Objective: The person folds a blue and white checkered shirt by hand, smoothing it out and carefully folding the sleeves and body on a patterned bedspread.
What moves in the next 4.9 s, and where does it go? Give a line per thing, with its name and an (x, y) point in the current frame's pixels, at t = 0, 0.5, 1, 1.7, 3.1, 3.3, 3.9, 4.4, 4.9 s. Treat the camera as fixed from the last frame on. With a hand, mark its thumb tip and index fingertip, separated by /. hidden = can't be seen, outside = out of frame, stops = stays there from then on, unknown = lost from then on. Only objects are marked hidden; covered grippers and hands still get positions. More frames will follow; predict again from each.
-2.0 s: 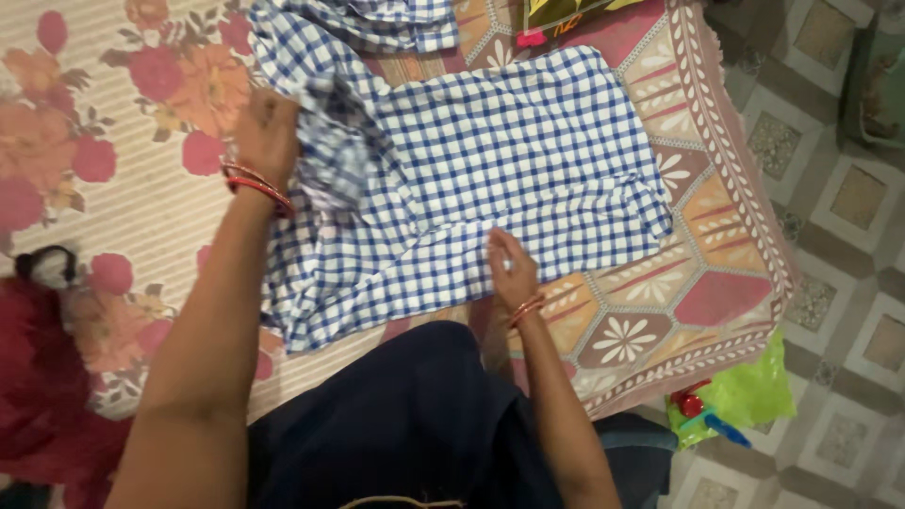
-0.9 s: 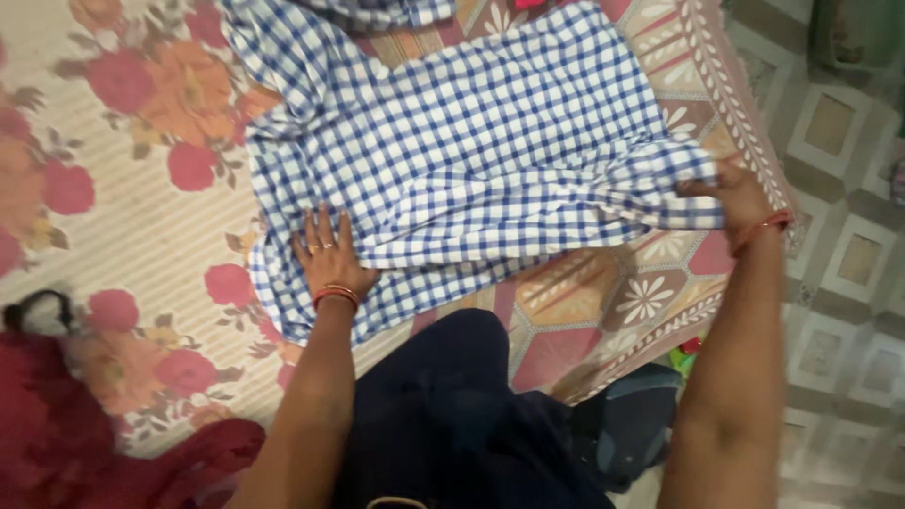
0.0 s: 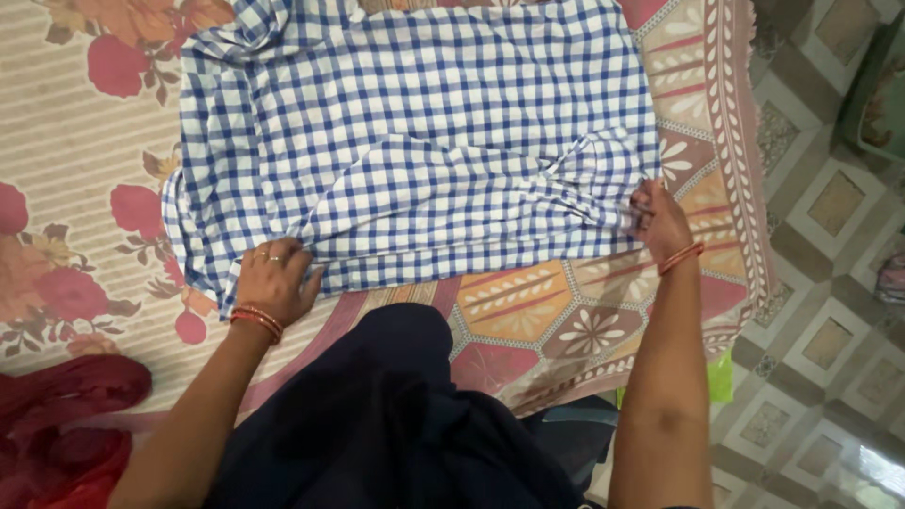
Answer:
blue and white checkered shirt: (410, 153) (403, 159) (403, 164) (402, 161) (394, 198) (392, 213) (395, 217) (400, 219) (410, 222)
left hand: (317, 273)/(307, 258) (394, 218)/(374, 192) (407, 207)/(376, 167) (412, 211)/(385, 172) (255, 237)/(233, 221) (282, 299)/(252, 282) (250, 316)/(236, 296) (392, 238)/(365, 205) (454, 173)/(417, 135)
right hand: (649, 190)/(641, 182) (608, 205)/(636, 179) (526, 198)/(547, 162) (558, 36)/outside (605, 179)/(598, 174) (582, 219)/(575, 205) (592, 206)/(590, 200) (608, 173)/(610, 168) (626, 124)/(632, 141)

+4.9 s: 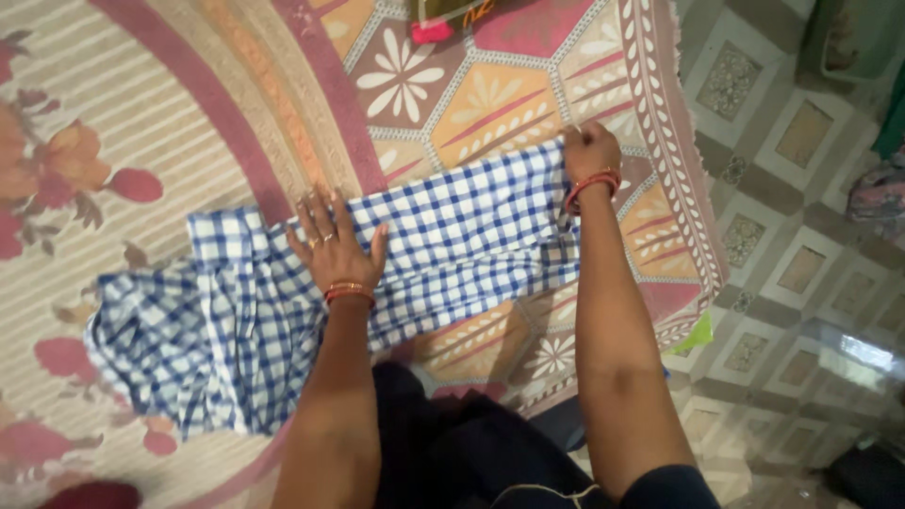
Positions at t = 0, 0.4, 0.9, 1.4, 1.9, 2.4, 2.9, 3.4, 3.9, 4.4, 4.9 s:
blue and white checkered shirt: (346, 283) (356, 258) (345, 264) (331, 277) (332, 285) (315, 283) (311, 278) (234, 432) outside outside outside
left hand: (383, 225)/(333, 191) (387, 217)/(338, 182) (378, 220)/(326, 184) (374, 217)/(324, 180) (362, 223)/(313, 189) (278, 269)/(236, 248) (180, 323)/(167, 315) outside outside outside outside
right hand: (565, 131)/(574, 147) (519, 144)/(551, 117) (524, 168)/(569, 134) (411, 216)/(442, 181) (397, 218)/(424, 182) (401, 219)/(427, 185) (399, 205)/(426, 169) (284, 409)/(283, 339) outside outside outside

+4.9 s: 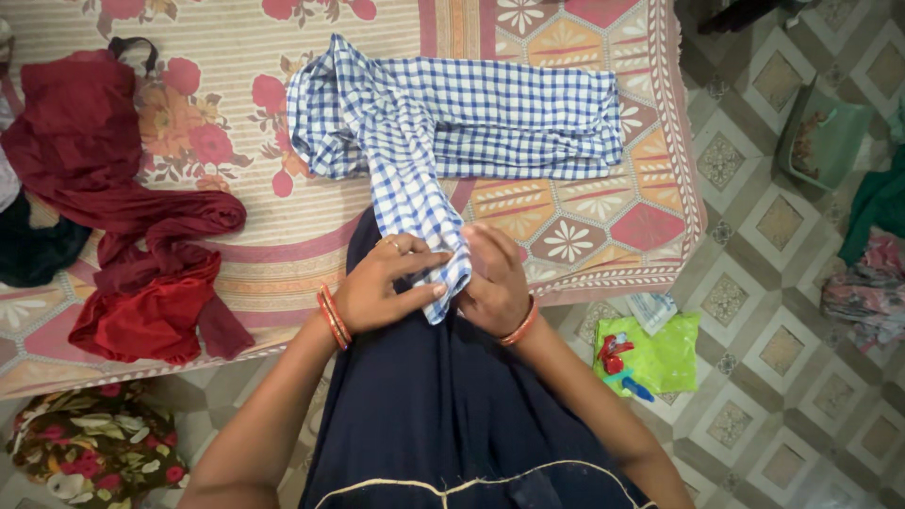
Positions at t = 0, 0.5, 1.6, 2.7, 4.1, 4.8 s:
blue and white checkered shirt: (450, 124) (446, 123) (452, 125) (454, 119) (462, 142) (462, 151)
left hand: (433, 289)/(443, 257) (355, 174)/(354, 161) (339, 130)/(332, 129) (350, 87)/(338, 66) (461, 130)/(442, 105) (454, 127)/(436, 103)
right hand: (451, 280)/(455, 263) (455, 265)/(460, 256) (613, 137)/(615, 137) (492, 111)/(515, 90) (572, 136)/(604, 123) (565, 137)/(610, 131)

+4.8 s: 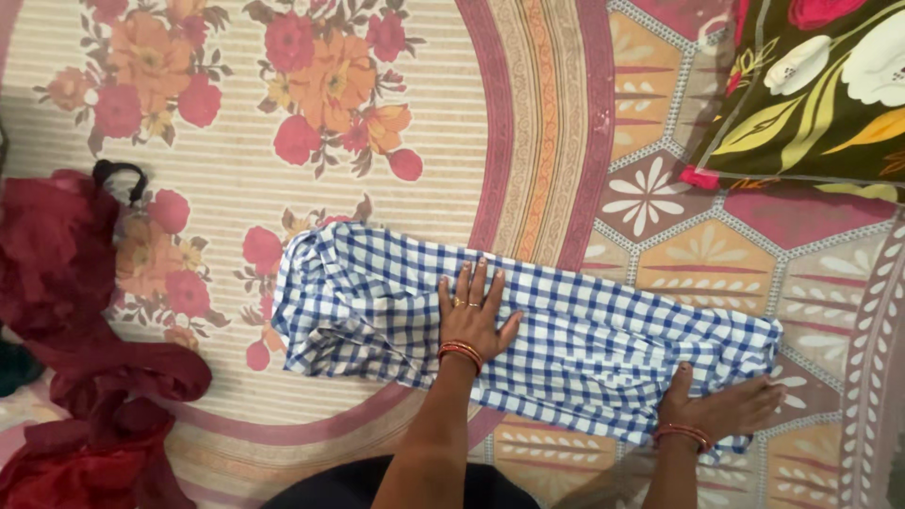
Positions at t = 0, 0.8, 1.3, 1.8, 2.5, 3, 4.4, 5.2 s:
blue and white checkered shirt: (520, 342) (516, 344) (525, 335) (387, 347) (423, 302) (412, 298) (334, 484) outside
left hand: (516, 315)/(499, 272) (532, 320)/(512, 277) (537, 326)/(517, 279) (273, 371)/(272, 356) (387, 296)/(357, 265) (384, 295)/(353, 262) outside outside
right hand: (686, 360)/(769, 376) (720, 372)/(775, 379) (707, 398)/(771, 368) (316, 363)/(350, 314) (514, 290)/(542, 257) (499, 292)/(531, 262) outside/(376, 470) outside

